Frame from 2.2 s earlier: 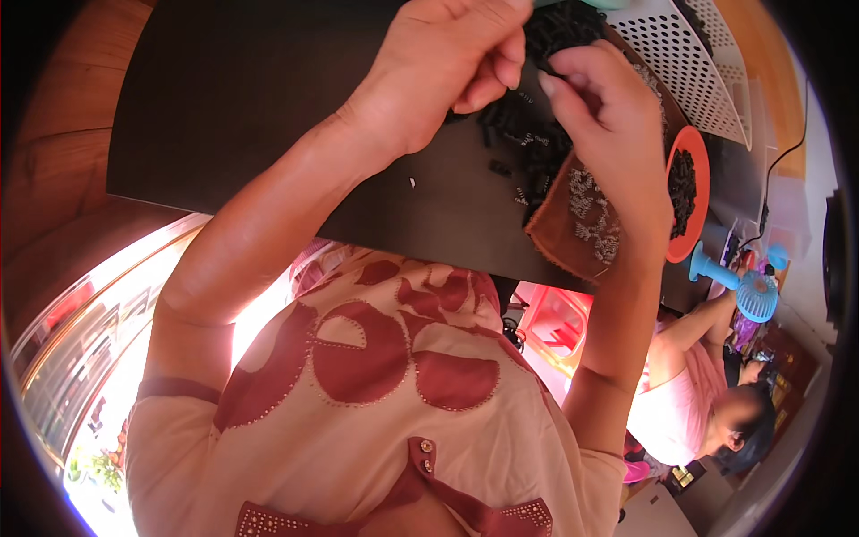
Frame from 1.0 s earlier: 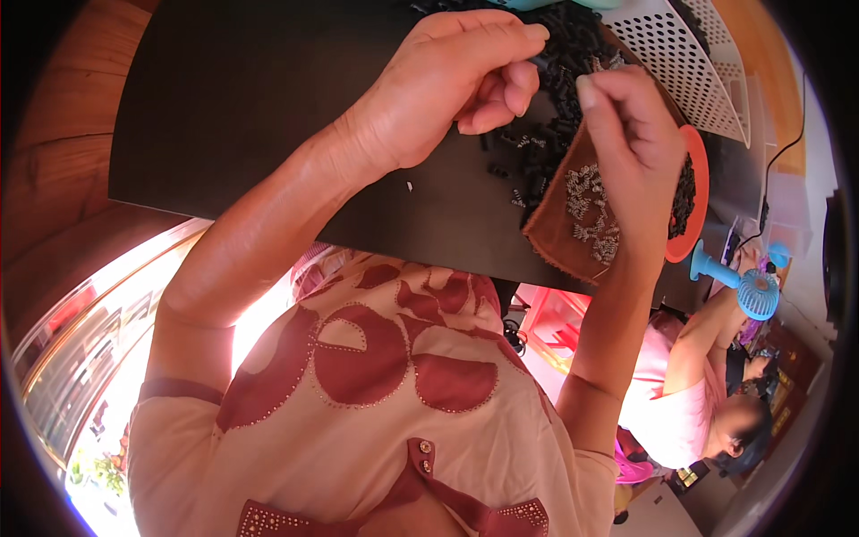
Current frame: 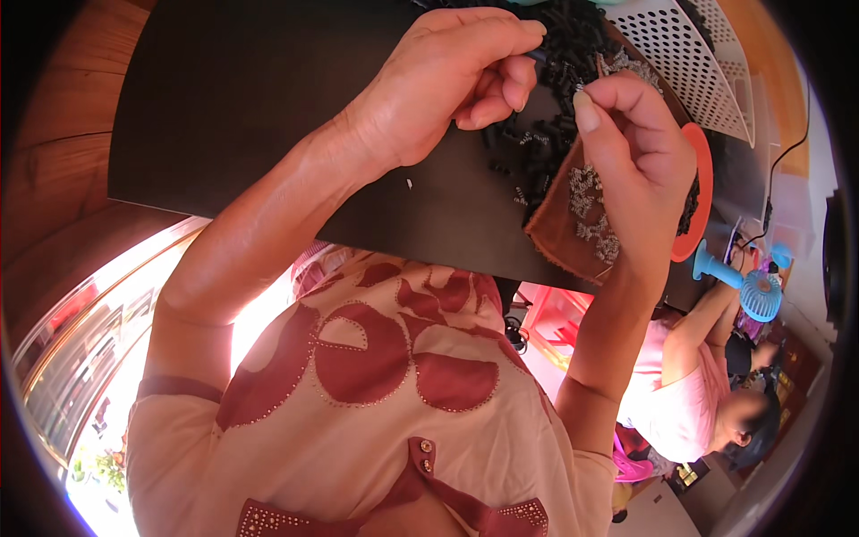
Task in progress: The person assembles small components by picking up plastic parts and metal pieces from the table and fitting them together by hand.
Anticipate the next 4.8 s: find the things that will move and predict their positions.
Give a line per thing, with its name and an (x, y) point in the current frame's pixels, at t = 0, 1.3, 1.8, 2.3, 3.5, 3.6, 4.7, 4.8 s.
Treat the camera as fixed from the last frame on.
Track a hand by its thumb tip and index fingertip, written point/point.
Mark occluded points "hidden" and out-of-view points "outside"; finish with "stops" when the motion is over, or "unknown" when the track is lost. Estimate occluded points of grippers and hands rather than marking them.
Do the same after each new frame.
black plastic clip half: (536, 55) (555, 76) (557, 79) (559, 69) hidden hidden hidden hidden
small metal spring: (580, 89) (572, 73) (569, 72) (570, 66) hidden hidden hidden hidden
left hand: (520, 18)/(519, 55) (550, 44)/(548, 95) (558, 46)/(555, 93) (553, 40)/(559, 86) outside/(479, 1) outside/(480, 1) outside outside
right hand: (580, 102)/(587, 105) (566, 88)/(576, 82) (568, 89)/(572, 82) (574, 87)/(583, 68) (566, 69)/(563, 53) (556, 55)/(553, 40) (593, 77)/(585, 58) (578, 81)/(567, 62)

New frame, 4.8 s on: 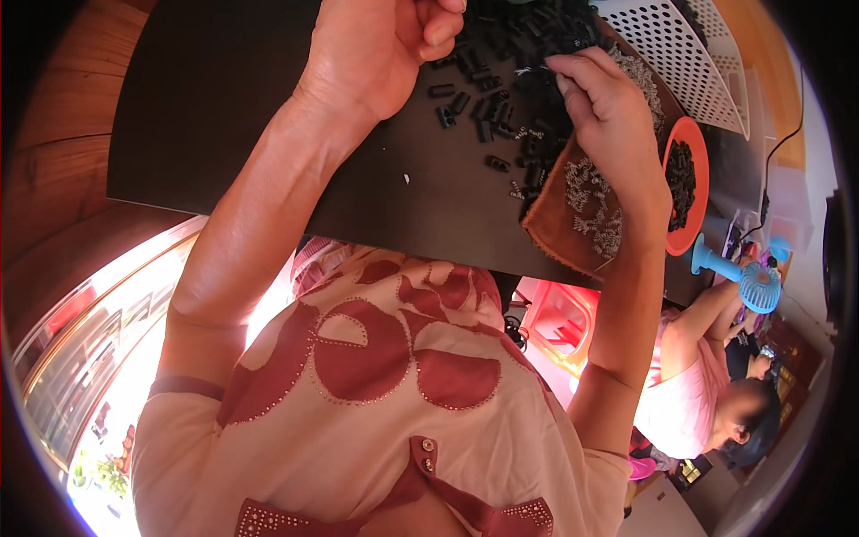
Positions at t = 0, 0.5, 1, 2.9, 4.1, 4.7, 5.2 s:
black plastic clip half: hidden hidden hidden (538, 71) (540, 64) (552, 78) (555, 88)
black plastic clip half: hidden hidden hidden (545, 113) (572, 91) (562, 84) (562, 96)
left hand: outside outside outside/(465, 5) (536, 41)/(529, 83) (535, 35)/(528, 76) (544, 46)/(545, 85) (551, 53)/(554, 94)
right hand: (573, 78)/(562, 59) (576, 97)/(573, 87) (549, 92)/(556, 91) (560, 122)/(573, 111) (580, 109)/(589, 93) (567, 105)/(575, 95) (578, 101)/(579, 100)

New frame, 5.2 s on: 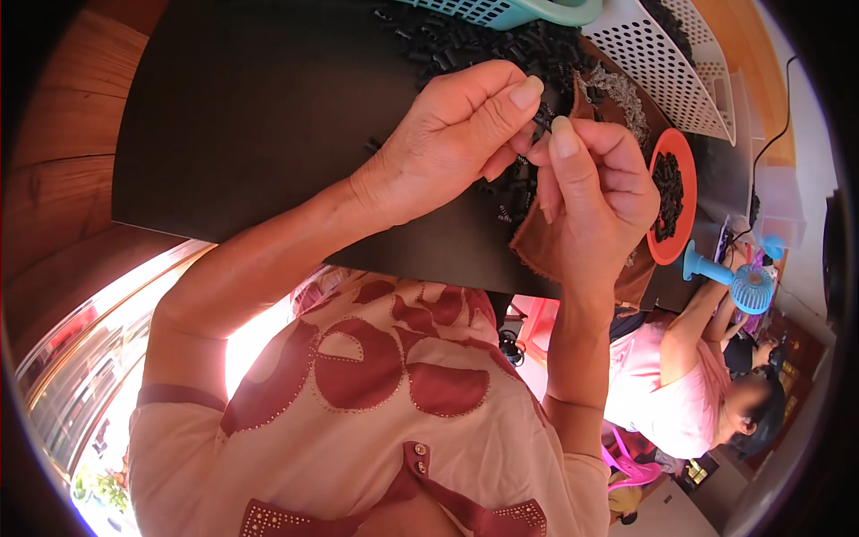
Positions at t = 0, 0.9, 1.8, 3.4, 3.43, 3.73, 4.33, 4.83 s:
black plastic clip half: (540, 118) (545, 124) (541, 115) (551, 145) (553, 146) (550, 159) (554, 178) (576, 172)
black plastic clip half: (546, 125) (552, 132) (547, 126) (559, 154) (562, 155) (551, 166) (555, 182) (576, 177)
left hand: (535, 86)/(539, 123) (539, 91)/(545, 133) (529, 76)/(541, 127) (551, 101)/(539, 149) (551, 102)/(539, 149) (560, 117)/(546, 167) (571, 134)/(538, 184) (568, 122)/(520, 177)
right hand: (560, 129)/(562, 128) (566, 133)/(560, 132) (541, 139)/(552, 127) (554, 163)/(567, 159) (553, 163)/(566, 158) (532, 180)/(554, 117) (522, 182)/(561, 169) (551, 182)/(580, 172)

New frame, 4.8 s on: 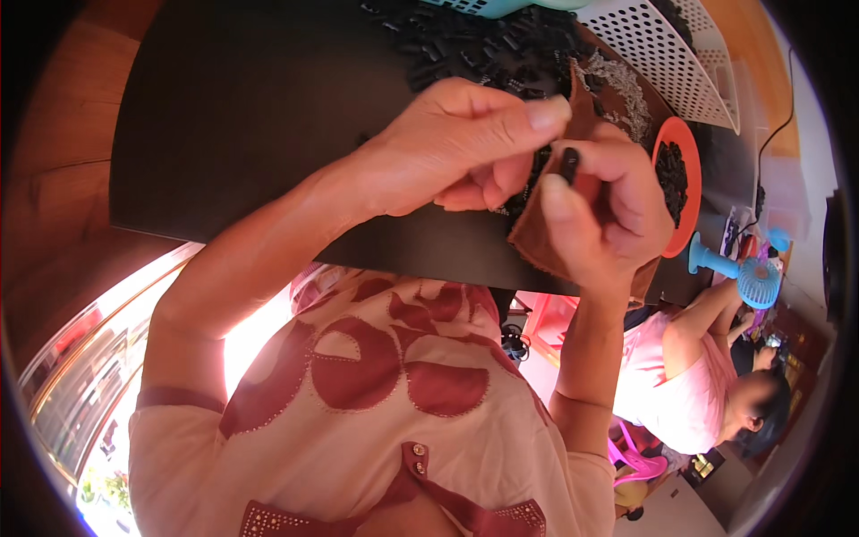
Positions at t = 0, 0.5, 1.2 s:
black plastic clip half: (569, 164) (674, 188) hidden
black plastic clip half: (569, 169) (674, 192) hidden
left hand: (558, 110)/(508, 171) (482, 19)/(479, 110) outside/(452, 62)
right hand: (541, 175)/(574, 164) (673, 191)/(680, 179) (542, 131)/(541, 114)

